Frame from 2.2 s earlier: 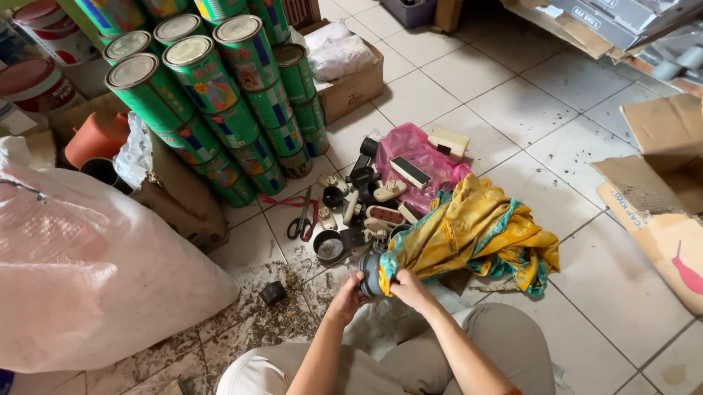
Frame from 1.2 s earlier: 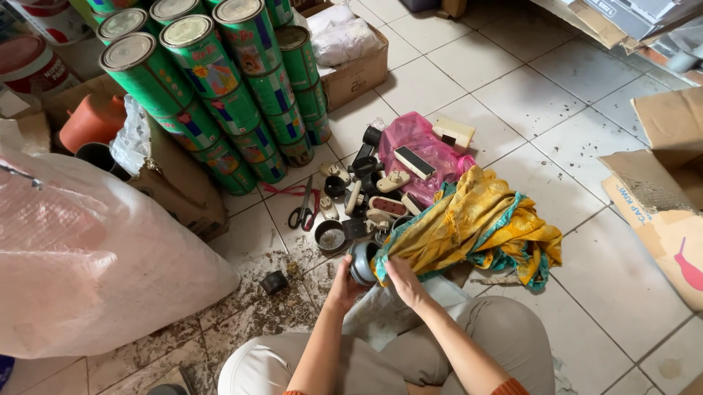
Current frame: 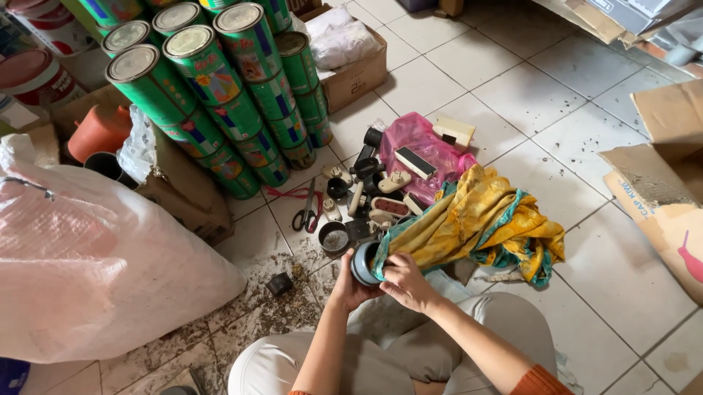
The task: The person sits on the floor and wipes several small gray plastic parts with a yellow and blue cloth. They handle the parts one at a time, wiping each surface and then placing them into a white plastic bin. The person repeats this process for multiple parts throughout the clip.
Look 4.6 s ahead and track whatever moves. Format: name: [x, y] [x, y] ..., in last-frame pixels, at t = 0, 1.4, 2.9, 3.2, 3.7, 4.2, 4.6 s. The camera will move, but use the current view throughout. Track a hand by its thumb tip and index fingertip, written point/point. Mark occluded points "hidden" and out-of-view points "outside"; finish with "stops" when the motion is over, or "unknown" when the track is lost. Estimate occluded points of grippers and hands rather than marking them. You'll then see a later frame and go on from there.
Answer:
round gray plastic cap: [367, 263] [370, 257] [367, 261] [368, 256] [391, 265] [383, 257] [386, 259]
left hand: [353, 243]/[381, 258] [361, 240]/[371, 248] [366, 245]/[355, 244] [385, 266]/[364, 241] [391, 288]/[401, 265] [394, 256]/[372, 248] [404, 274]/[374, 244]
right hand: [379, 288]/[390, 285] [380, 290]/[388, 283] [377, 252]/[369, 246] [379, 244]/[373, 238] [385, 234]/[385, 251] [392, 239]/[393, 219] [389, 243]/[390, 223]

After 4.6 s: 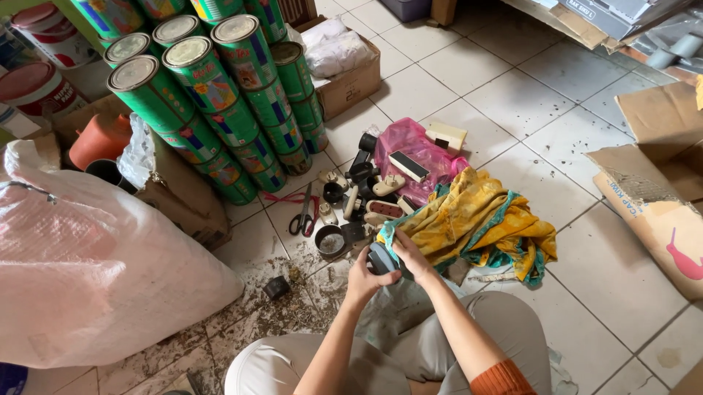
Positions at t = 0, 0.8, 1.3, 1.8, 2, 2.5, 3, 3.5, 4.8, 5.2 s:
round gray plastic cap: [382, 260] [375, 260] [393, 266] [381, 263] [376, 265] [350, 250] [355, 254] [362, 258] stops
left hand: [400, 274]/[370, 245] [389, 283]/[359, 238] [367, 249]/[370, 248] [379, 266]/[375, 262] [377, 264]/[370, 259] [356, 258]/[342, 255] [362, 263]/[348, 256] [359, 263]/[353, 256] [359, 262]/[351, 258] [373, 268]/[361, 259]
right hand: [385, 244]/[385, 224] [393, 255]/[394, 235] [395, 241]/[395, 238] [395, 241]/[393, 236] [376, 252]/[377, 247] [391, 248]/[388, 243] [396, 253]/[394, 249] [384, 256]/[378, 255] [391, 265]/[387, 263] [366, 254]/[363, 244]

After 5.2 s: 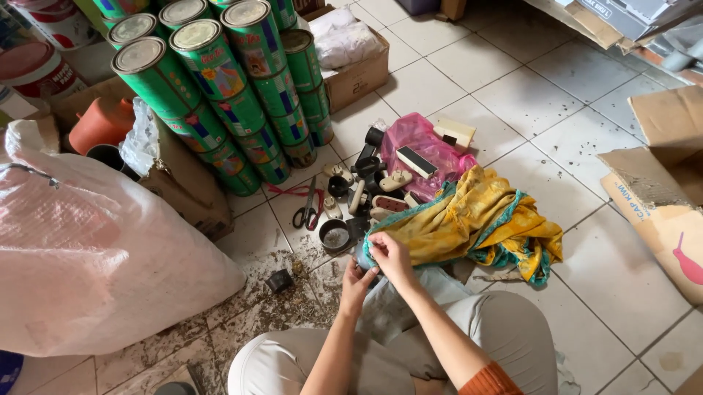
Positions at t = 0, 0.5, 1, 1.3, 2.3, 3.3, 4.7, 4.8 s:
round gray plastic cap: [366, 256] [358, 253] [358, 251] [362, 251] [379, 265] [367, 259] [370, 259] [372, 271]
left hand: [379, 263]/[367, 255] [358, 257]/[356, 258] [347, 255]/[348, 259] [355, 258]/[353, 257] [377, 265]/[372, 259] [359, 256]/[358, 254] [346, 254]/[346, 256] [334, 255]/[335, 262]
right hand: [372, 249]/[369, 239] [381, 262]/[369, 263] [389, 248]/[388, 242] [383, 253]/[381, 248] [386, 248]/[380, 232] [389, 262]/[382, 242] [374, 262]/[374, 252] [377, 269]/[376, 260]

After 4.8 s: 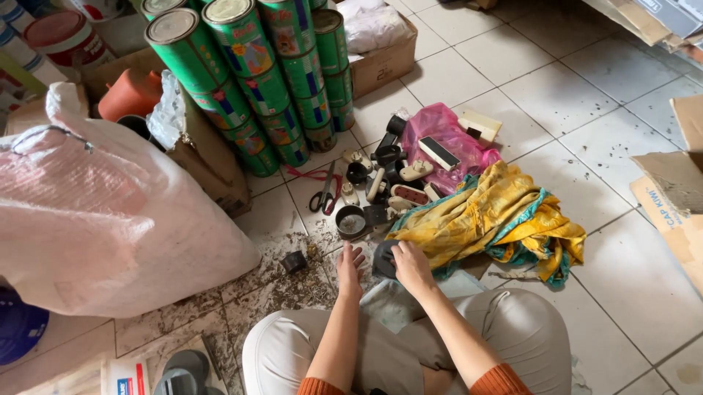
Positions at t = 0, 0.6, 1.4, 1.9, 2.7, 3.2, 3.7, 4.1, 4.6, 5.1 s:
yellow and blue cloth: [497, 219] [497, 219] [497, 219] [497, 219] [497, 219] [497, 219] [497, 219] [502, 216] [539, 204] [523, 215]
round gray plastic cap: [387, 259] [408, 242] [400, 246] [271, 298] outside outside hidden hidden hidden hidden
left hand: [350, 241]/[350, 248] [363, 253]/[362, 252] [404, 276]/[387, 226] [297, 328]/[258, 279] outside outside outside [306, 307]/[294, 296] [402, 257]/[402, 247] [441, 233]/[434, 226]
right hand: [392, 258]/[392, 249] [410, 246]/[412, 234] [405, 246]/[407, 234] [275, 301]/[267, 289] outside outside [345, 289]/[342, 278] [437, 217]/[436, 221] [635, 131]/[651, 131] [494, 220]/[495, 220]

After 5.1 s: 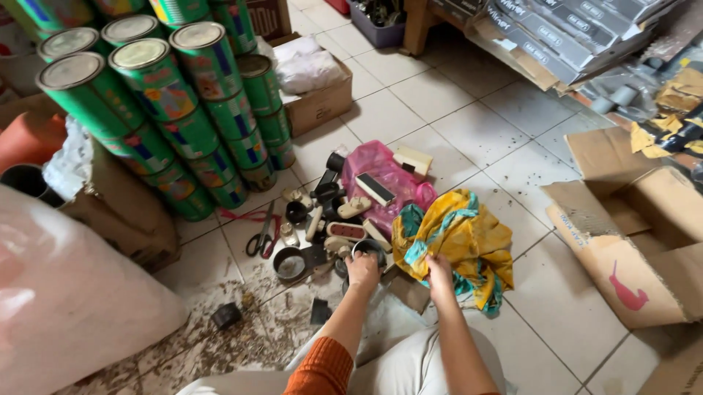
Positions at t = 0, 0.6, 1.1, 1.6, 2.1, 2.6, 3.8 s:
yellow and blue cloth: [459, 244] [459, 247] [442, 249] [503, 252] [496, 267] [511, 228] [478, 214]
round gray plastic cap: [368, 255] [344, 252] [315, 301] [325, 301] stops
left hand: [380, 270]/[373, 262] [344, 254]/[342, 252] [315, 300]/[314, 298] [323, 300]/[321, 300] [321, 303]/[323, 299] [323, 299]/[326, 296] [327, 302]/[329, 297]
right hand: [427, 253]/[429, 253] [405, 241]/[410, 236] [382, 284]/[376, 275] [653, 314]/[672, 310] [480, 246]/[476, 249] [594, 160]/[590, 158] [485, 148]/[488, 143]

